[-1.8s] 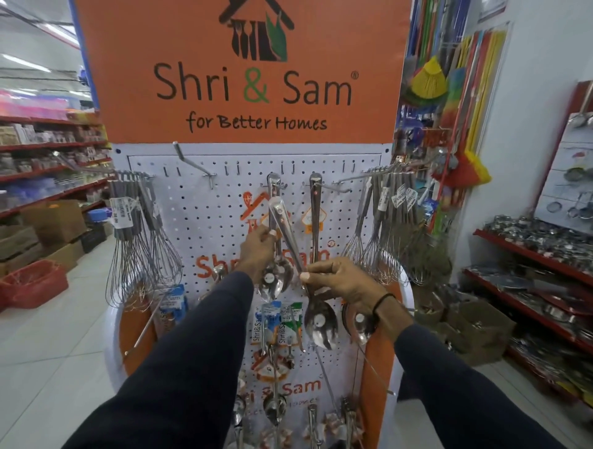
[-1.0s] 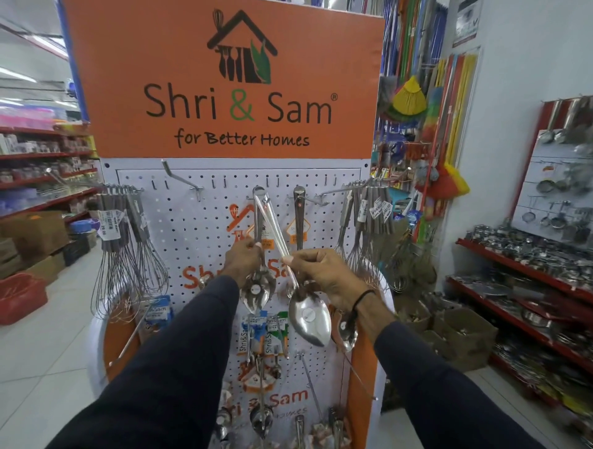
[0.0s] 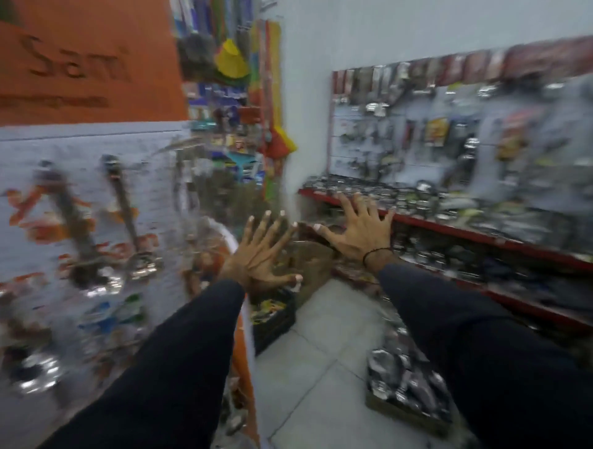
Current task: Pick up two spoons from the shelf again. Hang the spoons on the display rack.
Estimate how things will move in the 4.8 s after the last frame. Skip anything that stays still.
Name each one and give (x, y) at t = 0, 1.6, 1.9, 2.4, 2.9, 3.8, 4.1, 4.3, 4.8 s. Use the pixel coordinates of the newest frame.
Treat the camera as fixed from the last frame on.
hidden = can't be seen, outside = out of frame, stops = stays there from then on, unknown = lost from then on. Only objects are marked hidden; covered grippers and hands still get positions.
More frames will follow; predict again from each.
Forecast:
round steel ladle: hidden hidden hidden (486, 267) (253, 250) (143, 258) (138, 250) (133, 244) (131, 234)
round steel ladle: hidden hidden hidden (563, 302) (307, 252) (191, 242) (181, 242) (175, 243) (138, 232)

